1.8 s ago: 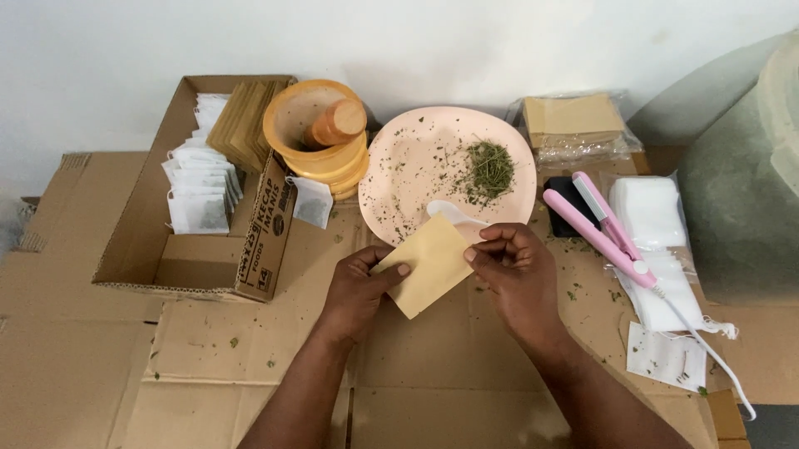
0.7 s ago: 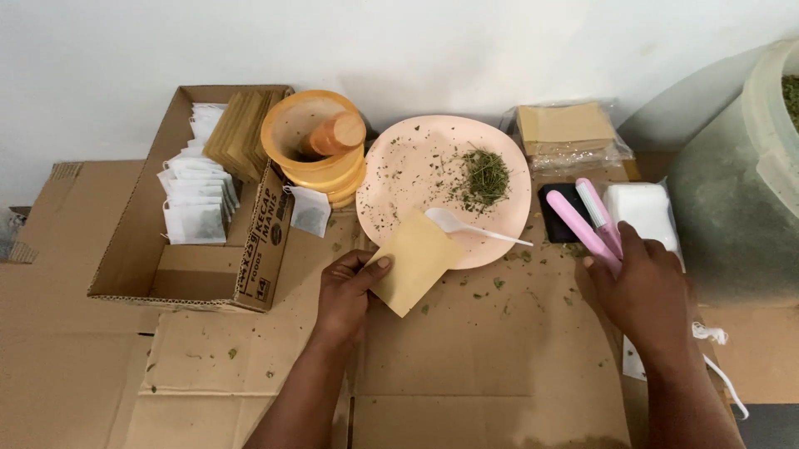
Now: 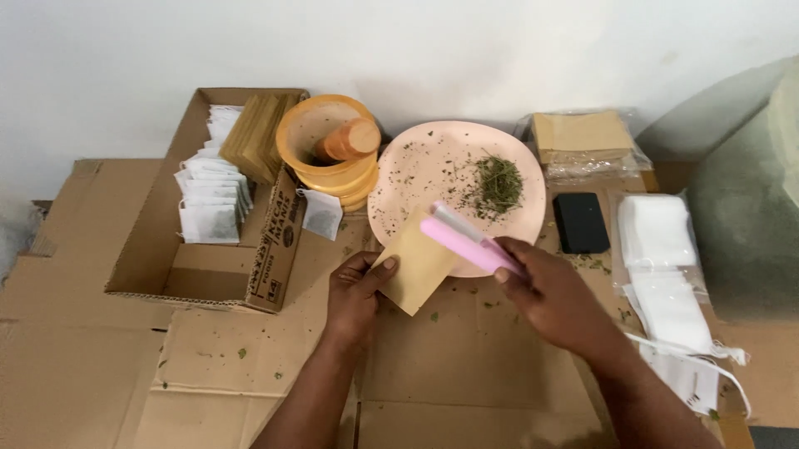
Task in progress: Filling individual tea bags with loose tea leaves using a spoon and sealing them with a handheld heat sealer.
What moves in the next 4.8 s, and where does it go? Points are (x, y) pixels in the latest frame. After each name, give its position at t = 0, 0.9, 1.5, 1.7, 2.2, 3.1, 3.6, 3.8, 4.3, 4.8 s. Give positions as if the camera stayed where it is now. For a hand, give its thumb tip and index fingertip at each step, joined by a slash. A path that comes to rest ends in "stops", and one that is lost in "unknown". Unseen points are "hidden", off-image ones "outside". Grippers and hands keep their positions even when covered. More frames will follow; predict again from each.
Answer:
pink handheld heat sealer: (484, 251) (468, 246) (469, 247) (469, 246) (470, 247) (477, 241) stops
left hand: (395, 258)/(394, 263) (394, 258)/(396, 260) (399, 257)/(399, 260) (396, 258)/(397, 261) (399, 259)/(398, 261) (413, 269)/(403, 253) stops
right hand: (496, 274)/(495, 244) (481, 264)/(475, 244) (483, 263)/(476, 248) (484, 263)/(474, 249) (486, 259)/(474, 246) (490, 255)/(478, 244) stops

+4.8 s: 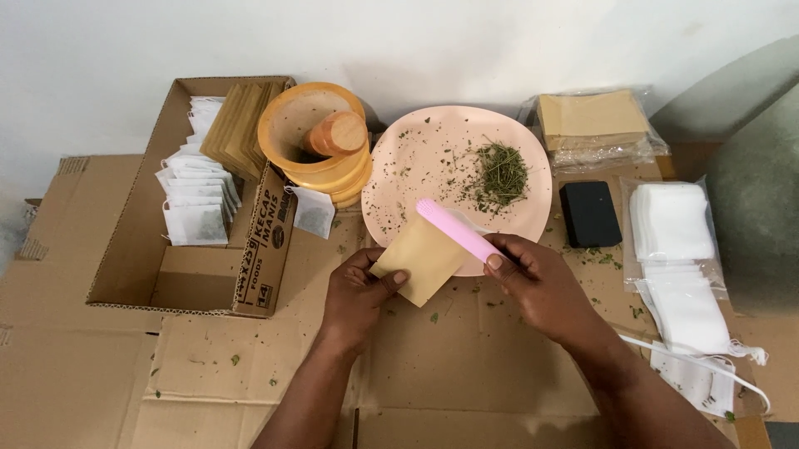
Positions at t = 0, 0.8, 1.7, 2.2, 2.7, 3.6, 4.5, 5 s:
pink handheld heat sealer: (477, 244) (476, 245) (476, 243) (476, 244) (476, 243) (476, 243) (627, 226) (631, 236)
left hand: (412, 269)/(403, 257) (412, 268)/(404, 255) (412, 268)/(404, 256) (413, 269)/(405, 257) (412, 269)/(403, 256) (411, 269)/(404, 256) (400, 268)/(391, 242) (398, 269)/(388, 242)
right hand: (491, 256)/(478, 245) (493, 255)/(481, 244) (492, 254)/(481, 243) (492, 256)/(480, 245) (492, 254)/(480, 240) (490, 255)/(480, 242) (630, 254)/(645, 218) (631, 261)/(658, 238)

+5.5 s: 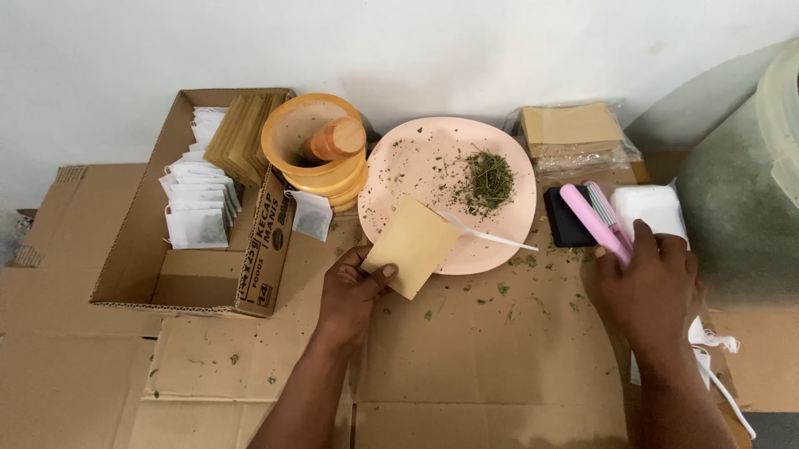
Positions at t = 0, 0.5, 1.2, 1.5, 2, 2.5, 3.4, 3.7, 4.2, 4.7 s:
brown paper pouch: (409, 247) (411, 247) (415, 248) (415, 253) (411, 248) (413, 250) (396, 241) (323, 233) (156, 208) (227, 207)
left hand: (395, 267)/(385, 244) (397, 261)/(389, 249) (390, 259)/(392, 251) (401, 261)/(399, 250) (392, 262)/(392, 258) (394, 258)/(395, 253) (381, 257)/(380, 255) (311, 255)/(310, 248) (141, 240)/(140, 234) (217, 228)/(216, 221)
right hand: (605, 260)/(637, 225) (510, 256)/(517, 227) (450, 231)/(453, 220) (448, 233)/(449, 221) (437, 242)/(439, 240) (438, 244)/(438, 246) (425, 255)/(426, 253) (399, 277)/(393, 270) (378, 307)/(376, 300) (387, 307)/(388, 303)

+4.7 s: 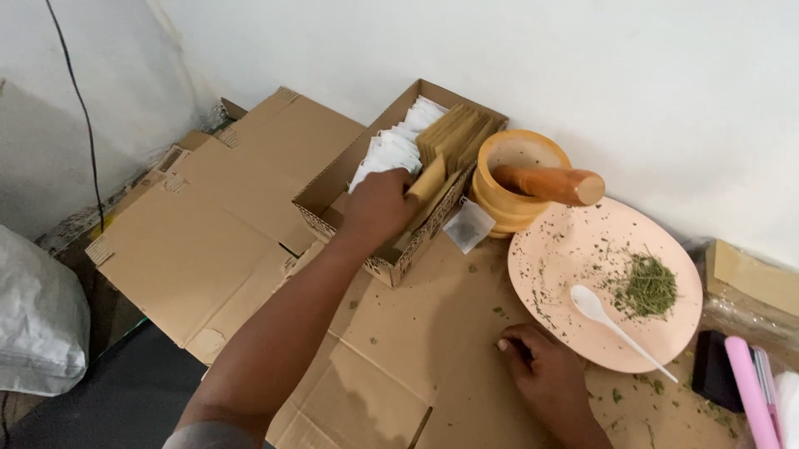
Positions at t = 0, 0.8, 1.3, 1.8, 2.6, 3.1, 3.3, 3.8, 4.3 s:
brown paper pouch: (424, 187) (428, 210) stops
left hand: (410, 199)/(407, 192) (444, 193)/(432, 189) (433, 191)/(438, 190) (441, 192)/(435, 188) (436, 187)/(430, 185) stops

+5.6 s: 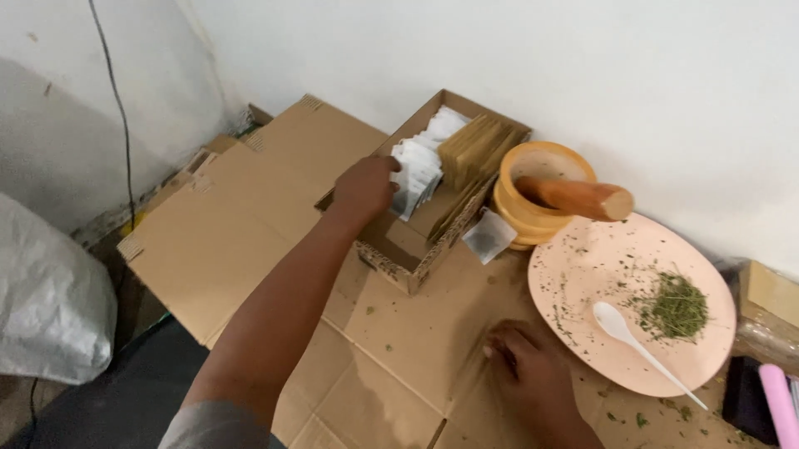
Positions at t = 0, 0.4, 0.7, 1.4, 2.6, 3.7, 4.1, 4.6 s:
white filled tea bag: (402, 197) (404, 198) (406, 198) (463, 207) (617, 296) (599, 300) stops
left hand: (395, 186)/(398, 168) (388, 195)/(399, 183) (387, 194)/(399, 188) (447, 181)/(471, 194) (588, 307)/(586, 292) (561, 302)/(562, 290) (562, 299)/(563, 290) (556, 296)/(558, 290)
right hand: (492, 350)/(491, 343) (476, 334)/(473, 327) (475, 334)/(473, 330) (505, 337)/(502, 328) (618, 323)/(615, 318) (741, 303)/(751, 305) (738, 296)/(752, 293) (739, 289)/(752, 290)

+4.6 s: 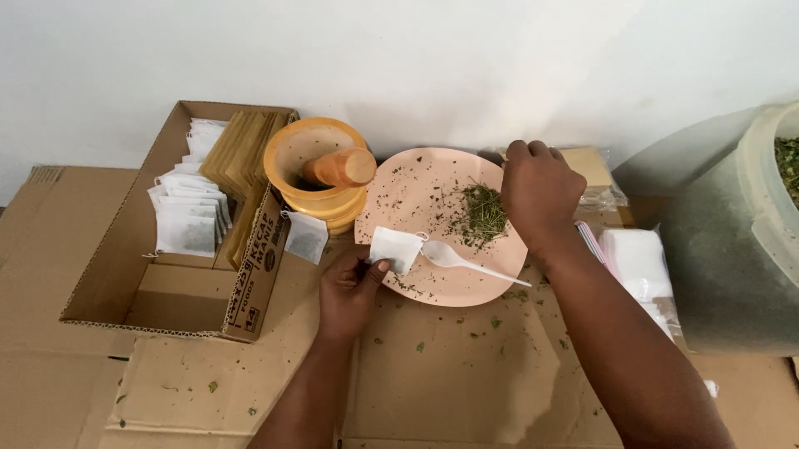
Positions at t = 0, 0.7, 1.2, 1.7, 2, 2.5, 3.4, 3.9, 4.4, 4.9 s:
pink handheld heat sealer: (602, 256) (602, 256) (602, 256) (602, 256) (602, 280) (597, 277) (609, 300) (609, 300) (609, 300) (601, 277)
white filled tea bag: (396, 251) (396, 250) (397, 252) (396, 250) (393, 251) (384, 249) (447, 284) (440, 297) (438, 297) (402, 268)
left hand: (380, 259)/(380, 252) (381, 258)/(380, 249) (383, 257)/(383, 250) (380, 257)/(381, 247) (378, 261)/(377, 249) (375, 264)/(374, 246) (428, 299)/(425, 281) (417, 314)/(422, 276) (435, 311)/(431, 285) (396, 281)/(391, 261)
right hand: (510, 170)/(518, 167) (499, 166)/(504, 164) (509, 162)/(515, 167) (575, 219)/(580, 213) (587, 279)/(606, 257) (591, 296)/(603, 280) (466, 270)/(461, 260) (457, 278)/(452, 272) (458, 280)/(452, 269) (595, 291)/(610, 274)

